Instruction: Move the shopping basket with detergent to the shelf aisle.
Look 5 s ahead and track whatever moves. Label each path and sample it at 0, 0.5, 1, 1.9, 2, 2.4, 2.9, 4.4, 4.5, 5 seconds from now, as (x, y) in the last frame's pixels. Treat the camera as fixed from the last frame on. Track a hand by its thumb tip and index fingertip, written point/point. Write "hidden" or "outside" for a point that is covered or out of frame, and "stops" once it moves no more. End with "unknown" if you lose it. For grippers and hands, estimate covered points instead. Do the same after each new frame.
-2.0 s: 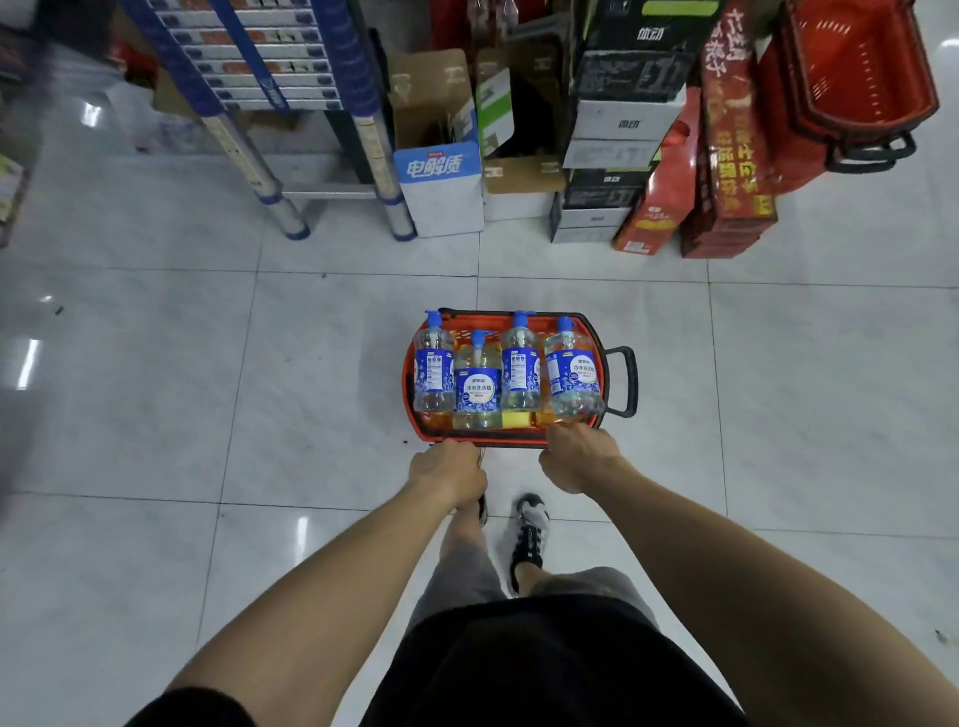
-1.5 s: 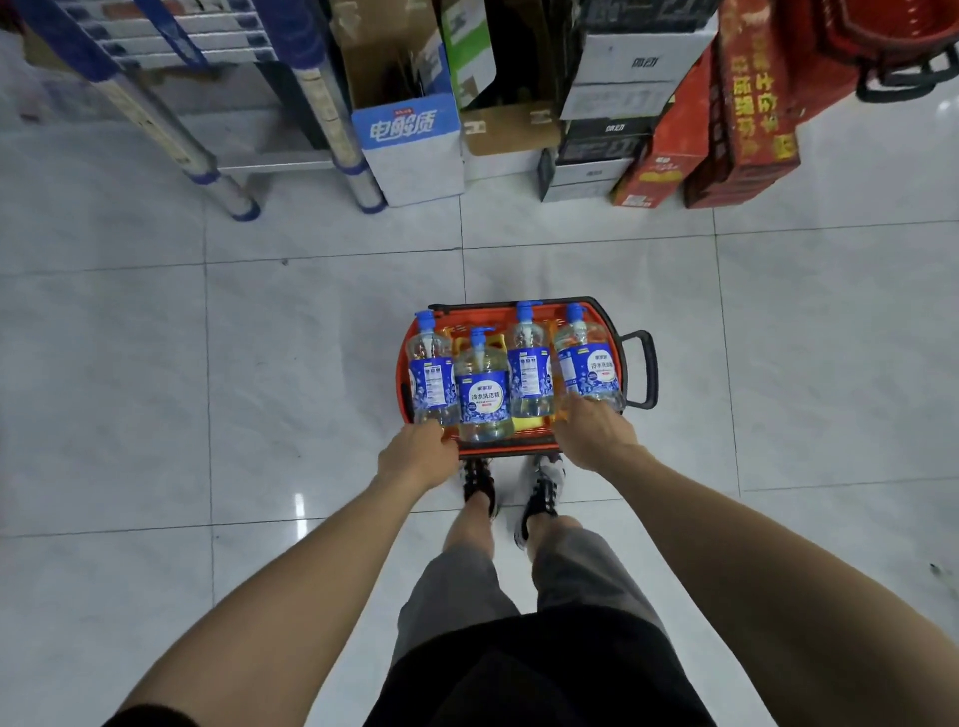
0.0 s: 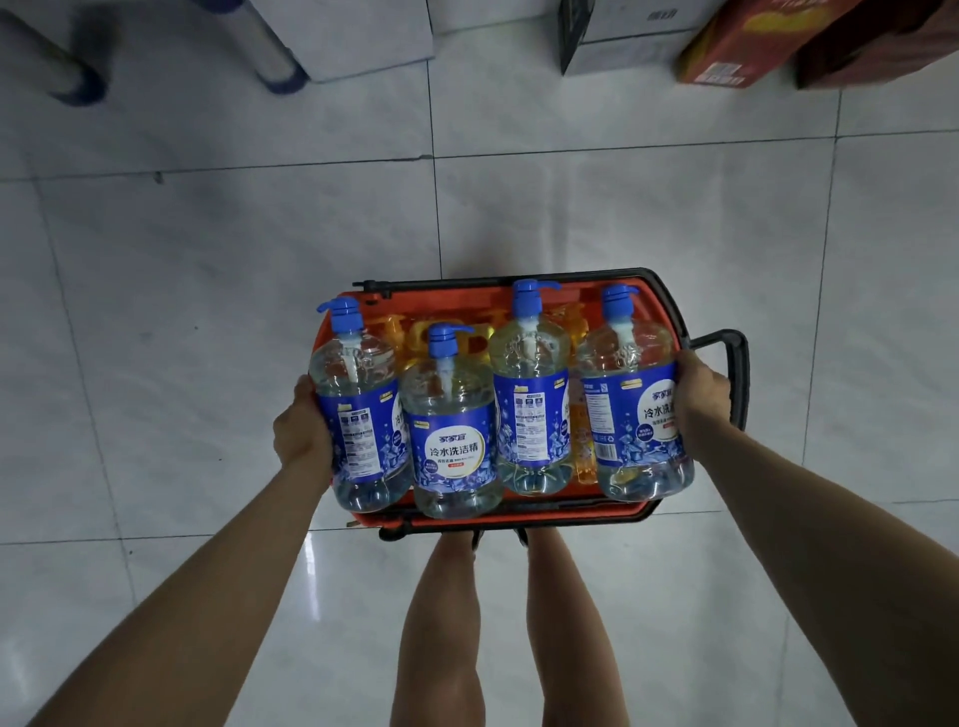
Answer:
red shopping basket: (502, 402) (505, 413) (532, 541) outside outside outside outside outside outside outside
blue detergent pump bottle: (634, 408) (637, 416) (724, 540) outside outside outside outside outside outside outside
blue detergent pump bottle: (532, 402) (533, 408) (572, 526) outside outside outside outside outside outside outside
left hand: (312, 375)/(338, 398) (308, 376)/(324, 396) (222, 498)/(254, 510) (354, 626)/(324, 647) (441, 587)/(377, 602) outside/(729, 523) outside outside outside outside
right hand: (683, 352)/(659, 381) (694, 365)/(688, 396) (806, 471)/(774, 501) outside outside outside outside outside outside outside

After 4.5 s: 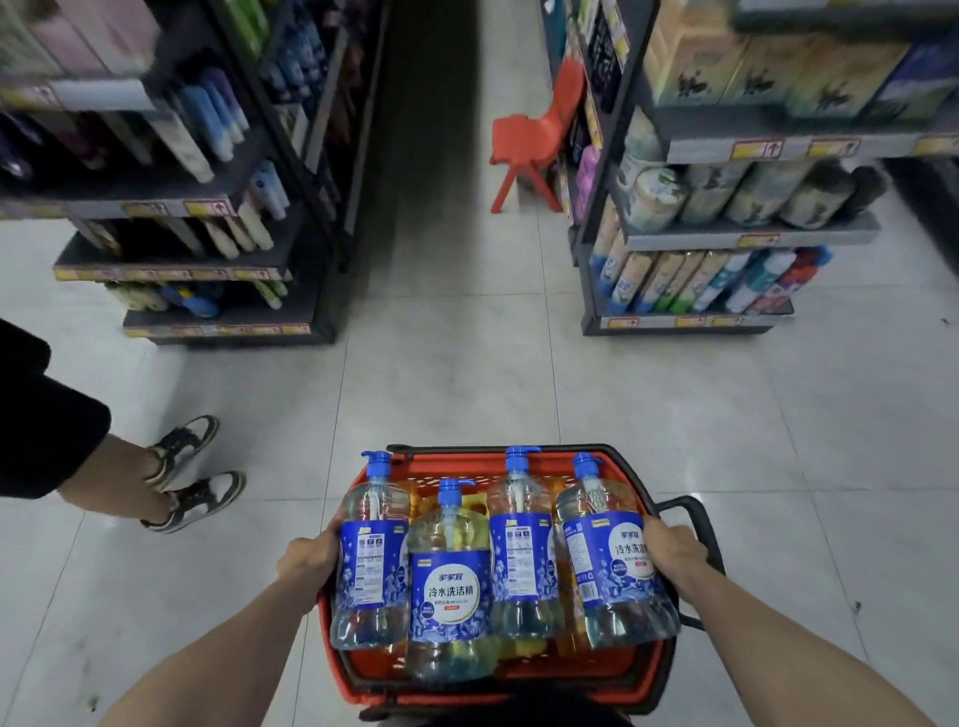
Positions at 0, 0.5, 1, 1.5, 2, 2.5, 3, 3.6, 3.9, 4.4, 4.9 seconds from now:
red shopping basket: (499, 577) (470, 394) (458, 263) (456, 163) (436, 92) (435, 8) outside outside outside outside outside
blue detergent pump bottle: (611, 558) (564, 371) (537, 238) (525, 138) (499, 70) outside outside outside outside outside outside
blue detergent pump bottle: (523, 553) (490, 373) (477, 245) (471, 149) (451, 80) (446, 0) outside outside outside outside outside
left hand: (348, 515)/(336, 561) (343, 353)/(337, 390) (353, 229)/(350, 255) (360, 130)/(353, 171) (353, 80)/(351, 108) outside outside outside outside outside outside
right hand: (641, 523)/(655, 547) (587, 343)/(605, 371) (557, 222)/(568, 247) (542, 120)/(558, 143) (509, 47)/(524, 73) outside/(512, 13) outside outside outside outside outside

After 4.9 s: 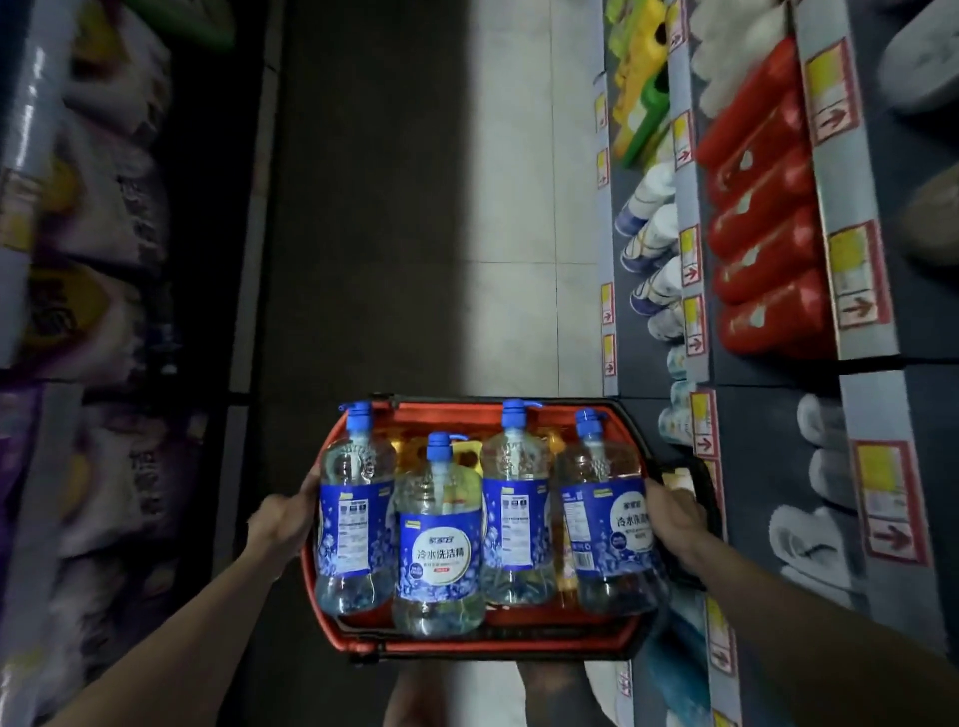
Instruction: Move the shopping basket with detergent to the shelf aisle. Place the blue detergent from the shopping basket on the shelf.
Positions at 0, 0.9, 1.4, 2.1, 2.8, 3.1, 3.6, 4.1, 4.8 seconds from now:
red shopping basket: (482, 528) (496, 420) (497, 420) (508, 420) stops
blue detergent pump bottle: (607, 525) (588, 426) (588, 427) (581, 419) (581, 419) (581, 419) (586, 417) (583, 423) (598, 446)
blue detergent pump bottle: (517, 516) (520, 418) (520, 420) (519, 410) stops
left hand: (325, 462)/(317, 523) (379, 377)/(392, 406) (375, 388)/(385, 412) (392, 417)/(382, 418) (505, 461)/(493, 446) (554, 445)/(545, 440) (578, 399)/(573, 403) (578, 400)/(559, 397) (581, 441)/(584, 425)
right hand: (641, 479)/(646, 507) (617, 404)/(636, 416) (608, 397)/(615, 424) (603, 408)/(608, 419) (607, 457)/(613, 457) (616, 442)/(623, 438) (610, 398)/(606, 420) (591, 391)/(597, 426) (593, 442)/(607, 442)

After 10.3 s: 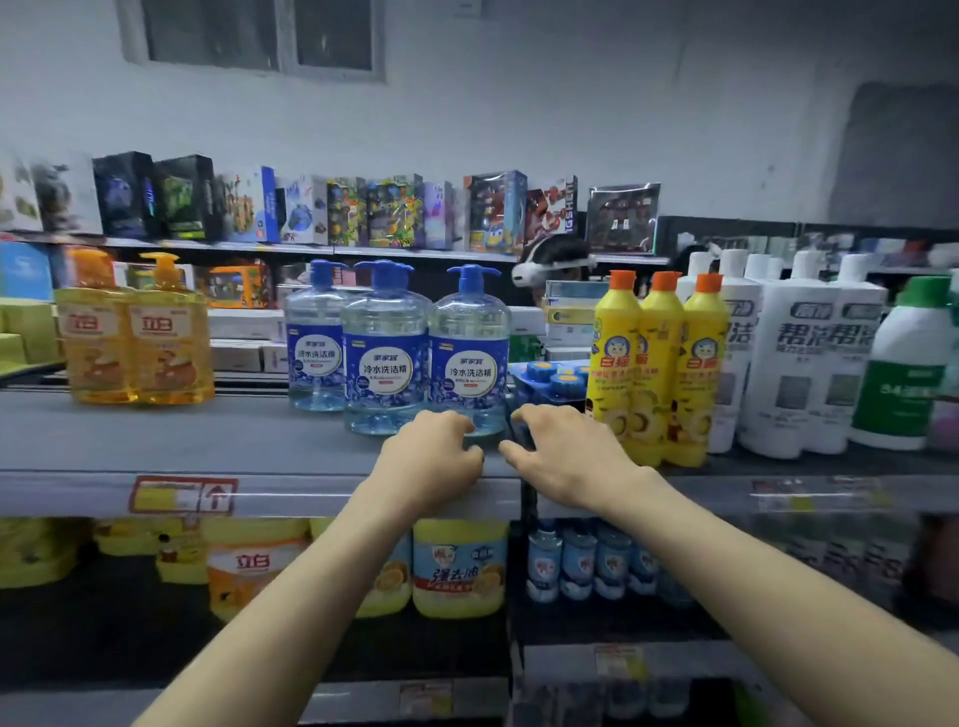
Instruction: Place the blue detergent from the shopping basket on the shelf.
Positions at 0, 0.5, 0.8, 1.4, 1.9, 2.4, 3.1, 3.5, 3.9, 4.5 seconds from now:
left hand: (475, 449)/(467, 438) (760, 656)/(728, 617) outside outside outside outside outside outside outside outside
right hand: (501, 443)/(520, 431) (821, 671)/(829, 617) outside unknown

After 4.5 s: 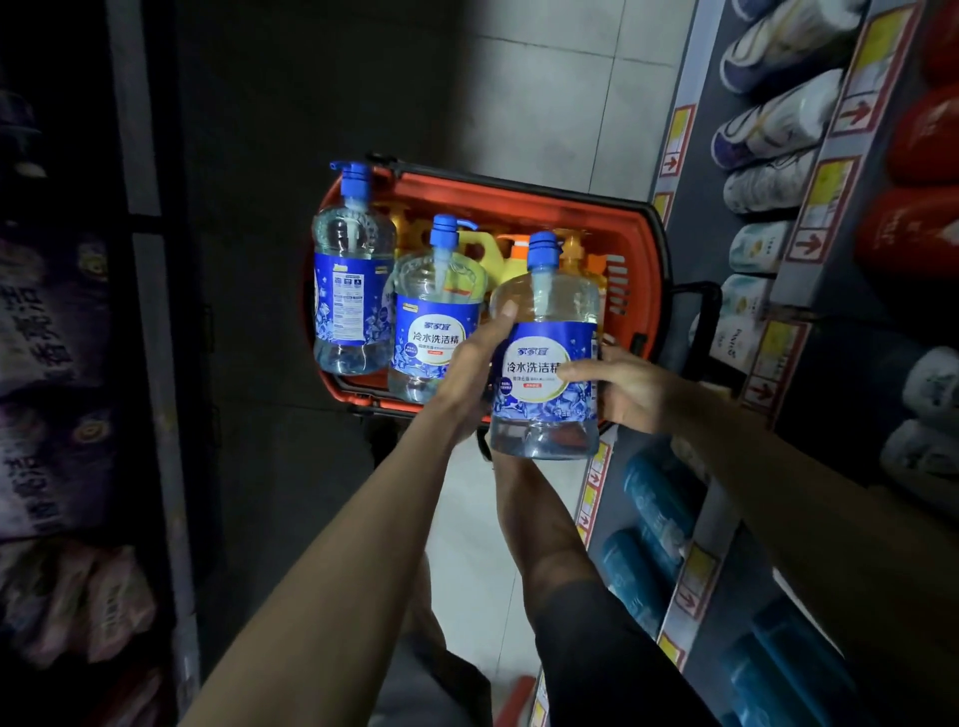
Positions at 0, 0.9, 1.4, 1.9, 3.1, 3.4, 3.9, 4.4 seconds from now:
blue detergent pump bottle: (544, 360) outside hidden hidden hidden hidden hidden hidden

